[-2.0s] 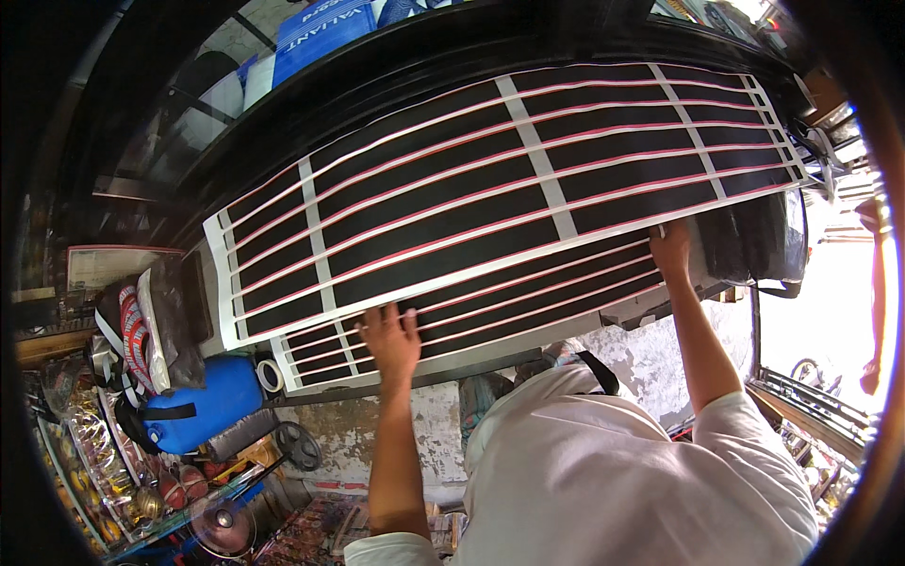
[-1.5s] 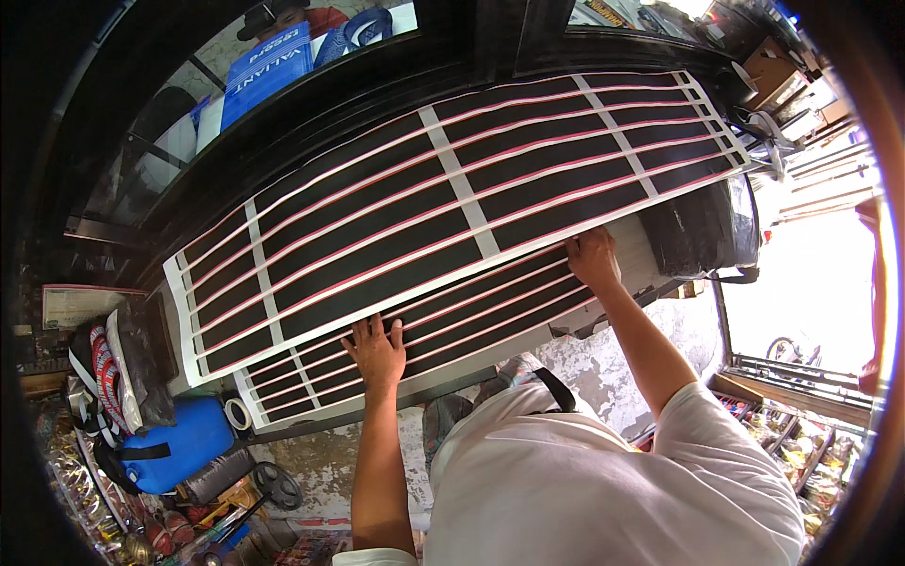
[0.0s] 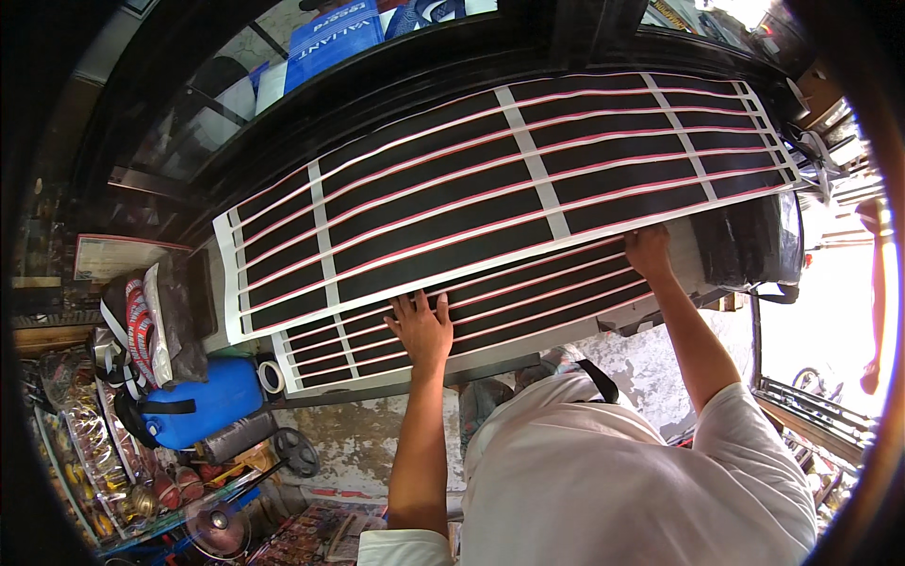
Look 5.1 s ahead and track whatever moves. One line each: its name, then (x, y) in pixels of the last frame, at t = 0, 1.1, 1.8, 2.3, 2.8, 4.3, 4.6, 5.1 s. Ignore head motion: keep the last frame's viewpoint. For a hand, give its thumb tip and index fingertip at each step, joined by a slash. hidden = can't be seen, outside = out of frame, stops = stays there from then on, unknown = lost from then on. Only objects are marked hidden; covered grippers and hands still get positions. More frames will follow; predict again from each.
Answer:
roll of masking tape: (270, 376) (261, 376) (291, 434) (391, 431) (406, 426) (399, 415) stops
left hand: (442, 297)/(416, 287) (284, 370)/(293, 385) (334, 407)/(329, 410) (426, 423)/(433, 410) (456, 420)/(449, 412) (444, 403)/(450, 395) stops
right hand: (627, 230)/(631, 218) (498, 378)/(491, 357) (457, 433)/(453, 417) (454, 406)/(447, 381) (447, 399)/(452, 388) (432, 250)/(426, 230) stops

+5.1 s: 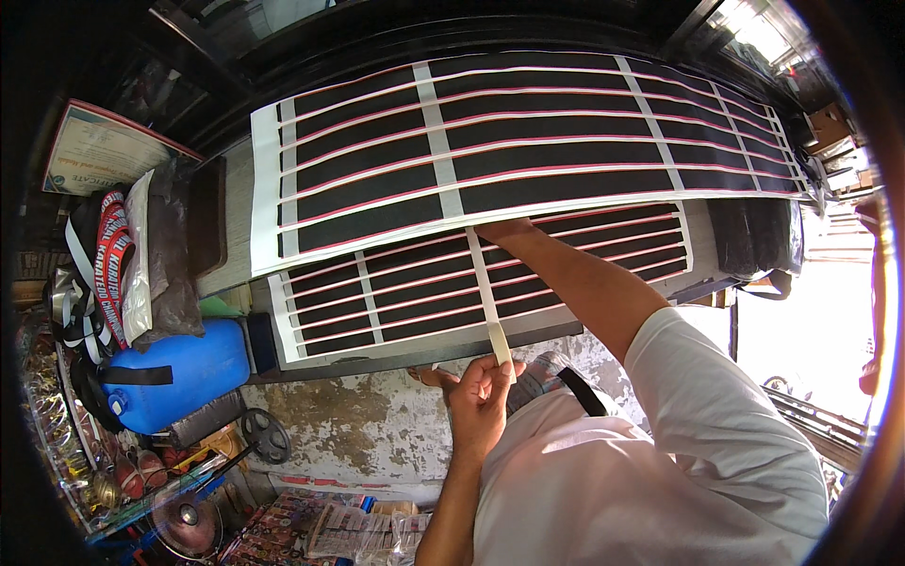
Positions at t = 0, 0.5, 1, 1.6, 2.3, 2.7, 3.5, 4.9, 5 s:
roll of masking tape: (505, 369) (507, 366) (502, 371) (498, 365) (498, 370) (496, 363) (499, 359) (259, 354) (265, 346)
left hand: (508, 368)/(509, 360) (509, 361)/(513, 366) (501, 353)/(499, 375) (496, 347)/(496, 373) (497, 351)/(491, 363) (497, 350)/(495, 353) (504, 348)/(493, 341) (277, 356)/(269, 361) (285, 349)/(277, 353)
right hand: (466, 212)/(464, 194) (466, 208)/(466, 193) (463, 208)/(466, 194) (463, 210)/(469, 199) (492, 326)/(492, 310) (493, 325)/(487, 319) (473, 330)/(459, 320) (536, 393)/(540, 391) (540, 405)/(541, 403)

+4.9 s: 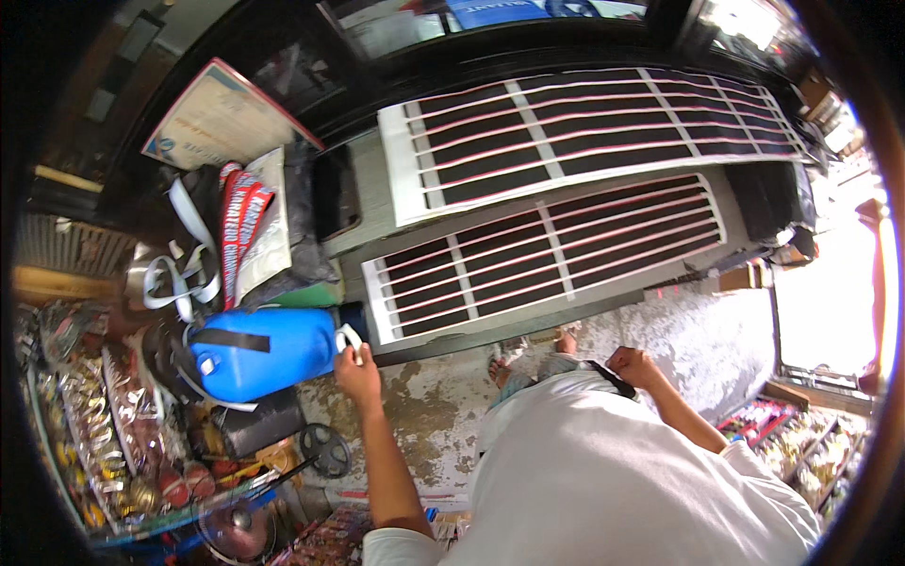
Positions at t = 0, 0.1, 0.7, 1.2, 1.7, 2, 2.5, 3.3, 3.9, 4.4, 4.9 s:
left hand: (365, 345)/(355, 352) (369, 342)/(360, 348) (505, 349)/(494, 329) (549, 308)/(544, 297) (550, 301)/(548, 290) (549, 300)/(548, 289) (546, 302)/(546, 290) (574, 311)/(557, 287) (543, 313)/(524, 292) (551, 299)/(541, 275) (551, 300)/(540, 275)
right hand: (606, 367)/(610, 366) (610, 379)/(611, 379) (629, 352)/(628, 349) (607, 306)/(605, 302) (569, 295)/(567, 288) (565, 296)/(562, 289) (567, 299)/(565, 290) (632, 296)/(625, 282) (624, 296)/(615, 281) (581, 294)/(569, 277) (578, 299)/(568, 277)

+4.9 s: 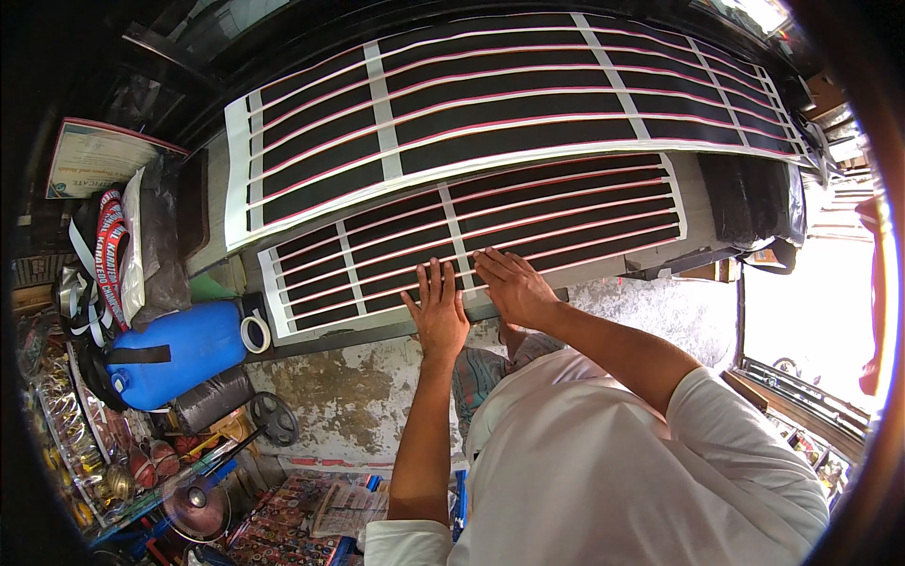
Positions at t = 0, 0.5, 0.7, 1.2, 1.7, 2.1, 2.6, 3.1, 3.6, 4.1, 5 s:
right hand: (488, 293)/(478, 266) (492, 300)/(482, 270) (518, 292)/(509, 266) (668, 219)/(681, 210) (664, 220)/(674, 210) (669, 208)/(671, 209) (680, 213)/(679, 207) (497, 303)/(485, 281) (489, 295)/(479, 270) stops

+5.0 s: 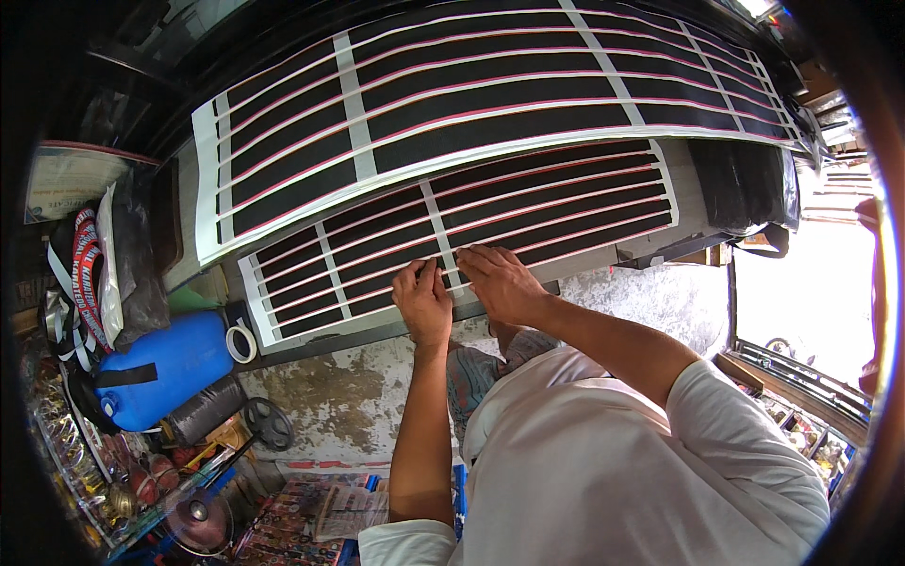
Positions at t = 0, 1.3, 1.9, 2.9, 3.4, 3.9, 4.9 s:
left hand: (438, 272)/(434, 258) (456, 269)/(452, 255) (445, 284)/(440, 266) (354, 293)/(331, 276) (353, 291)/(334, 274) stops
right hand: (473, 290)/(462, 260) (482, 293)/(466, 262) (483, 291)/(464, 261) (651, 196)/(660, 185) (647, 192)/(661, 186) (654, 162)/(659, 161) (667, 194)/(665, 194)

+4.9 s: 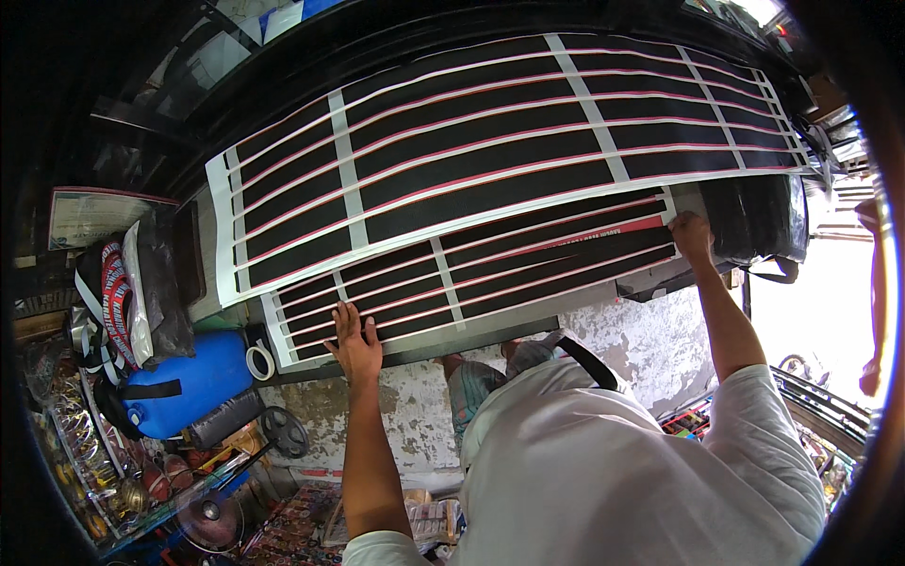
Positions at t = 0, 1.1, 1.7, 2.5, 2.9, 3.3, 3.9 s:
left hand: (368, 321)/(350, 298) (372, 317)/(353, 298) (437, 286)/(437, 275) (438, 288)/(440, 276) (422, 300)/(416, 287) (420, 303)/(407, 289) (442, 312)/(426, 291)
right hand: (674, 222)/(673, 222) (651, 213)/(652, 207) (470, 277)/(459, 271) (471, 277)/(459, 272) (485, 281)/(471, 272) (489, 299)/(472, 280) (491, 301)/(474, 281)

